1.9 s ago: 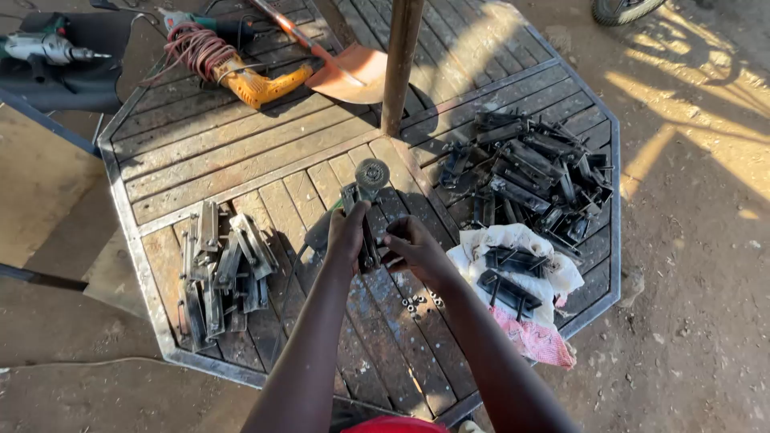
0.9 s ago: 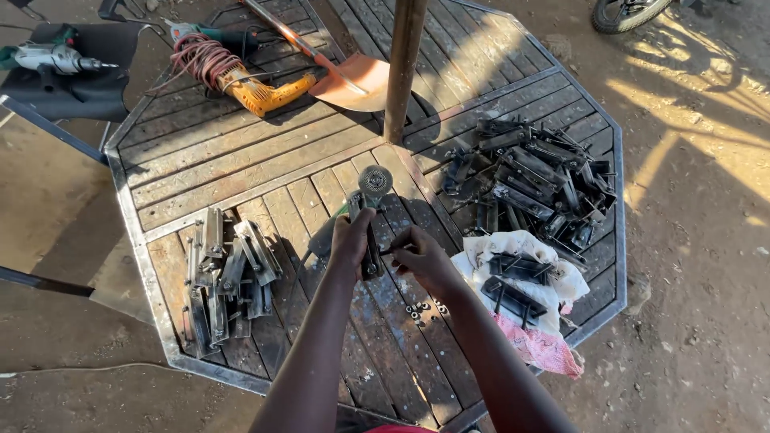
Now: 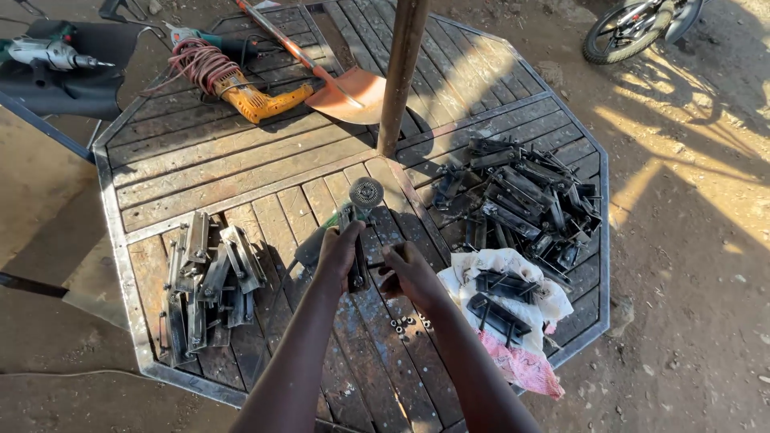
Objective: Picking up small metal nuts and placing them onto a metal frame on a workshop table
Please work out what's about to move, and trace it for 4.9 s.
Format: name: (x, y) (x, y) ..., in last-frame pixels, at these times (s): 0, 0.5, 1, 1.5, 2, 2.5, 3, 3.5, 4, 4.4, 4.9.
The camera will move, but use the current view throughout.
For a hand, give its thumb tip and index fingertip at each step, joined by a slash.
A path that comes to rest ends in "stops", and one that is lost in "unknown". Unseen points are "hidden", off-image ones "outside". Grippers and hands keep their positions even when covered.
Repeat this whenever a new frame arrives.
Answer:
dark metal bracket with bolts: (355, 250) (355, 252) (353, 252) (356, 249) (355, 250) (356, 247) (359, 250) (365, 254) (402, 273) (385, 257) (368, 239)
left hand: (359, 223)/(348, 234) (364, 225)/(352, 235) (363, 228)/(352, 238) (360, 223)/(351, 234) (362, 224)/(345, 231) (361, 222)/(347, 231) (368, 222)/(351, 230) (375, 227)/(359, 228) (427, 254)/(407, 243) (406, 232)/(389, 229) (384, 209)/(373, 211)
right hand: (386, 247)/(384, 258) (393, 254)/(387, 265) (380, 267)/(379, 267) (384, 250)/(388, 250) (386, 261)/(383, 261) (384, 254)/(388, 251) (395, 245)/(389, 260) (401, 249)/(397, 256) (428, 243)/(425, 251) (414, 249)/(416, 235) (398, 202)/(398, 211)

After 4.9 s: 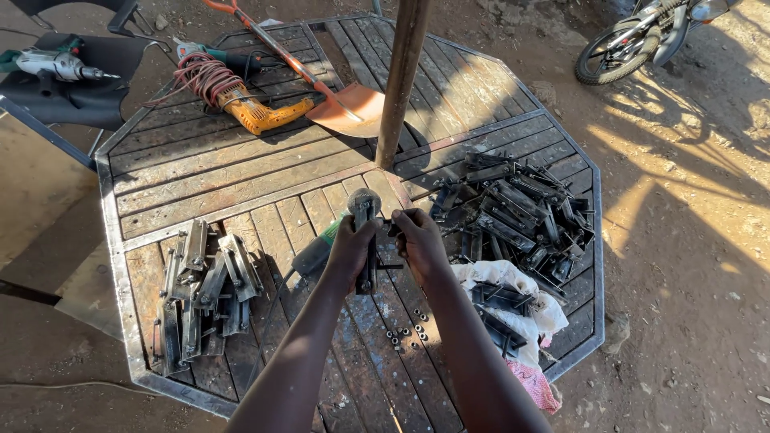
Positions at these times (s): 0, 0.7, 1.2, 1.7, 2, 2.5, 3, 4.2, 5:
dark metal bracket with bolts: (366, 247) (380, 252) (380, 256) (379, 260) (382, 264) (374, 269) stops
left hand: (381, 217)/(371, 220) (399, 224)/(387, 223) (402, 232)/(389, 228) (398, 235)/(384, 234) (405, 240)/(390, 238) (397, 247)/(384, 246) (391, 246)/(377, 242) (395, 248)/(381, 246) (390, 244)/(378, 244)
right hand: (395, 210)/(395, 219) (409, 233)/(414, 226) (415, 227)/(417, 230) (412, 243)/(416, 235) (411, 247)/(414, 240) (413, 240)/(412, 245) (402, 249)/(404, 243) (407, 245)/(399, 248) (406, 255)/(402, 240)

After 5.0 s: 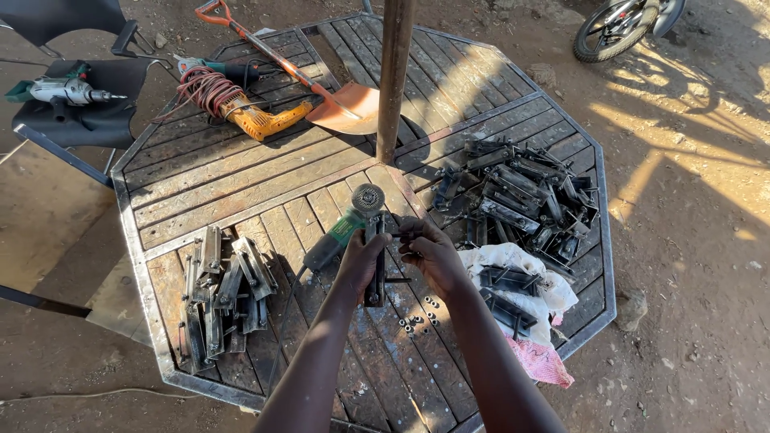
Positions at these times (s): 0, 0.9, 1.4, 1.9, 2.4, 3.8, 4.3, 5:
dark metal bracket with bolts: (375, 260) (373, 258) (380, 263) (384, 265) (380, 265) (388, 260) (387, 265) (361, 241)
left hand: (390, 232)/(380, 233) (391, 231)/(379, 229) (397, 241)/(405, 248) (383, 224)/(393, 229) (383, 224)/(388, 240) (388, 222)/(395, 237) (383, 224)/(386, 238) (323, 206)/(333, 217)
right hand: (407, 241)/(402, 227) (408, 223)/(404, 230) (408, 224)/(407, 242) (409, 219)/(407, 238) (414, 221)/(412, 231) (414, 227)/(415, 229) (415, 234)/(412, 240) (393, 261)/(395, 251)

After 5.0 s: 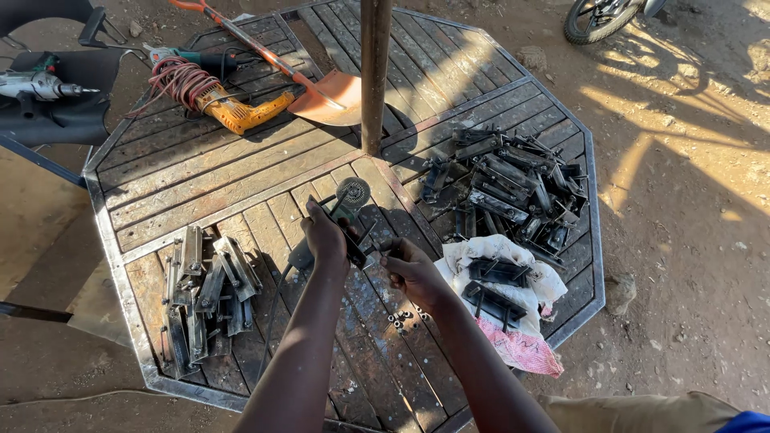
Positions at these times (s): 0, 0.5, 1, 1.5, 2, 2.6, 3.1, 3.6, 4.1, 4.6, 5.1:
dark metal bracket with bolts: (346, 237) (355, 230) (360, 240) (369, 243) (375, 245) (385, 248) (386, 262) (395, 291) (380, 330) (384, 317) (374, 314)
left hand: (307, 202)/(318, 211) (316, 194)/(328, 204) (326, 199)/(338, 208) (336, 204)/(337, 211) (355, 200)/(366, 209) (372, 200)/(386, 211) (371, 215)/(386, 225) (376, 257)/(391, 256) (362, 297)/(392, 309) (366, 284)/(386, 291) (350, 286)/(375, 291)
right hand: (380, 258)/(381, 248) (388, 234)/(377, 235) (387, 255)/(382, 248) (394, 264)/(389, 259) (397, 275)/(394, 263) (399, 282)/(398, 274) (400, 313)/(399, 291) (416, 324)/(412, 318) (402, 351)/(394, 349) (402, 349)/(396, 343) (398, 359)/(387, 343)

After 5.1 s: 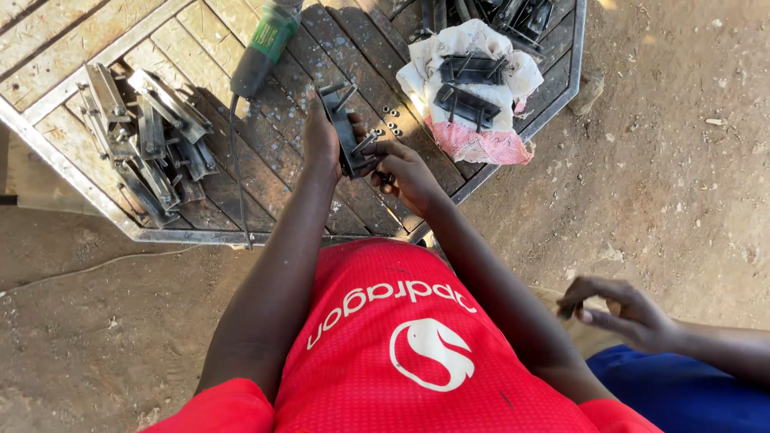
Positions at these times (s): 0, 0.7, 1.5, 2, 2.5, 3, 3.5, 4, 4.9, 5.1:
dark metal bracket with bolts: (344, 130) (222, 134) (139, 127) (137, 120) stops
dark metal bracket with bolts: hidden hidden hidden (422, 5) (422, 5) (422, 5) (424, 4) (407, 13) (346, 128) (317, 127)
white and pink woven sack: (470, 93) (470, 93) (470, 93) (470, 93) (470, 93) (470, 93) (470, 93) (470, 93) (460, 111) (459, 114)
left hand: (310, 97)/(340, 101) (217, 106)/(218, 118) (170, 98)/(128, 96) (375, 133)/(373, 143) (374, 122)/(371, 130) (381, 126)/(381, 136) (369, 102)/(373, 112) (363, 96)/(366, 107) (342, 125)/(320, 143) (315, 131)/(303, 130)
right hand: (377, 164)/(363, 152) (313, 156)/(314, 152) (212, 148)/(214, 146) (361, 147)/(356, 149) (374, 121)/(375, 119) (366, 93)/(370, 95) (399, 36)/(402, 31) (401, 39)/(403, 48) (405, 148)/(403, 119) (412, 140)/(408, 106)

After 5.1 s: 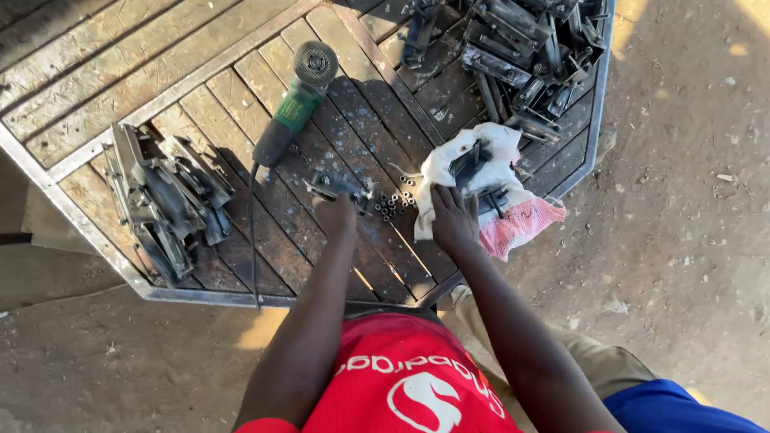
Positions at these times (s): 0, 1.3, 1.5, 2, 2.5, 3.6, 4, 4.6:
dark metal bracket with bolts: (339, 191) (365, 210) (374, 204) (381, 212) (381, 212) (363, 213) (359, 224) (362, 245)
left hand: (337, 196)/(325, 193) (327, 168)/(381, 176) (351, 169)/(388, 177) (392, 178)/(376, 187) (384, 179)/(369, 184) (363, 184)/(333, 182) (367, 197)/(318, 193) (376, 223)/(346, 210)
right hand: (434, 218)/(433, 184) (378, 224)/(376, 197) (387, 220)/(384, 191) (398, 234)/(394, 222) (406, 223)/(407, 205) (395, 239)/(396, 227) (395, 260)/(390, 237) (398, 272)/(391, 259)

